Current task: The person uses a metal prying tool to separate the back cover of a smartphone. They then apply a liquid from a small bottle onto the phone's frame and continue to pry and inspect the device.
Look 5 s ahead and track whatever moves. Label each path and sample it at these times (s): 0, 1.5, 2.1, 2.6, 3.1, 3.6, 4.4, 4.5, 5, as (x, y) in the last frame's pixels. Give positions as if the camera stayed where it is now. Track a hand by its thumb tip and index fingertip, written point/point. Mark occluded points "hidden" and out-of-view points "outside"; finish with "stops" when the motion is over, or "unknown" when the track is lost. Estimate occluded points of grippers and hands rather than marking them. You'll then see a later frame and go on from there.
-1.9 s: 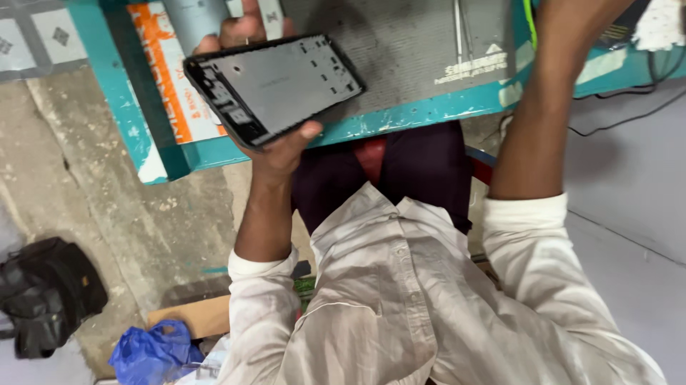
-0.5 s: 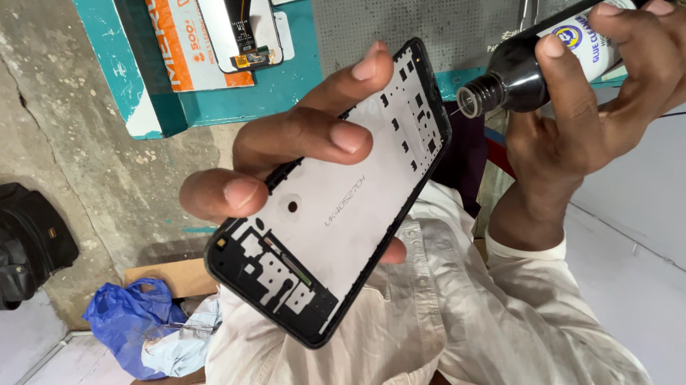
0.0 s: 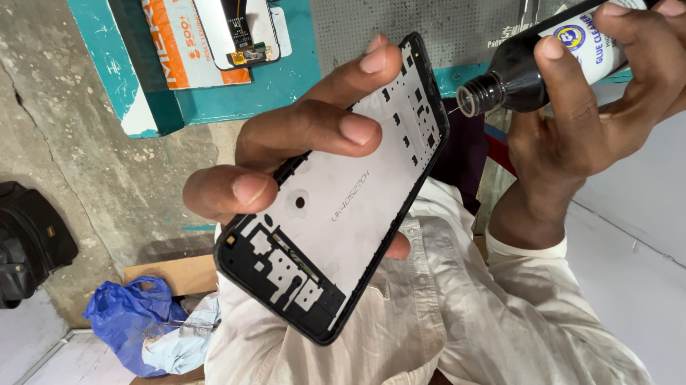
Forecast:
black smartphone frame: (343, 192) (347, 177) (364, 164) (405, 54) (404, 32) (419, 35) (417, 29) (419, 26) (410, 28)
black glue cleaner bottle: (552, 56) (542, 58) (647, 21) hidden hidden hidden hidden hidden hidden
thin metal prying tool: (530, 12) (530, 12) (530, 12) (530, 12) (511, 25) (493, 37) (446, 38) (448, 37) (444, 43)
left hand: (403, 266)/(263, 185) (415, 249)/(271, 166) (413, 230)/(312, 135) (432, 112)/outside (419, 91)/(403, 3) (416, 85)/outside (411, 84)/outside (411, 83)/outside (402, 81)/outside
right hand: (521, 58)/(538, 50) (504, 65)/(529, 48) (557, 32)/outside unknown

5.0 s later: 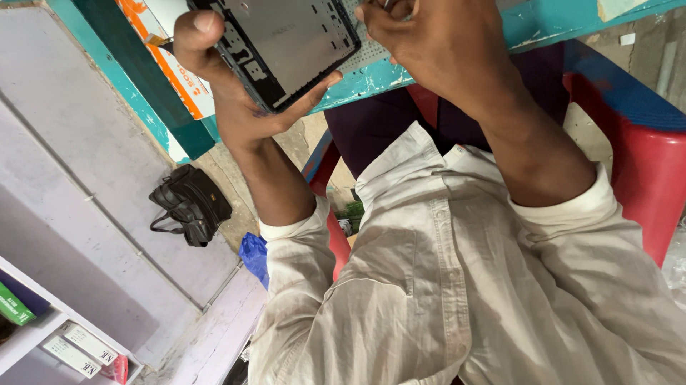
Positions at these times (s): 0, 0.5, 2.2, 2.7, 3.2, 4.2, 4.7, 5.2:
black smartphone frame: (285, 41) (288, 39) (297, 41) (302, 38) (296, 37) (296, 41) (303, 57) (311, 64)
left hand: (340, 75)/(220, 28) (342, 74)/(223, 29) (343, 73)/(224, 30) (341, 74)/(233, 29) (343, 68)/(231, 32) (352, 72)/(250, 48) (359, 81)/(267, 69) (327, 101)/(312, 15)
right hand: (371, 19)/(385, 24) (379, 17)/(392, 32) (390, 24)/(390, 32) unknown

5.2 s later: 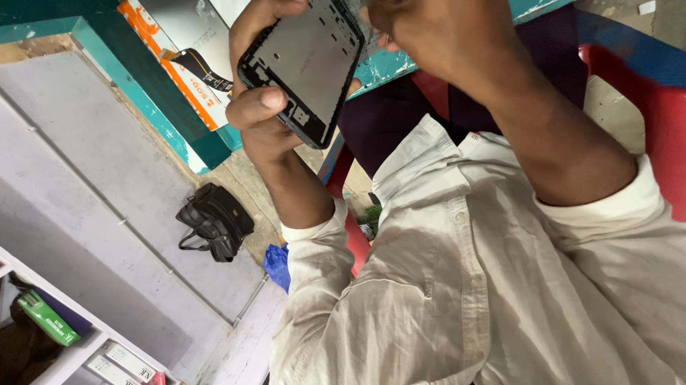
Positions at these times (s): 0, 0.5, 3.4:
black smartphone frame: (304, 64) (295, 68) (278, 57)
left hand: (323, 98)/(302, 17) (331, 92)/(261, 39) (330, 76)/(222, 54)
right hand: (368, 7)/(374, 21) (386, 10)/(382, 15) outside

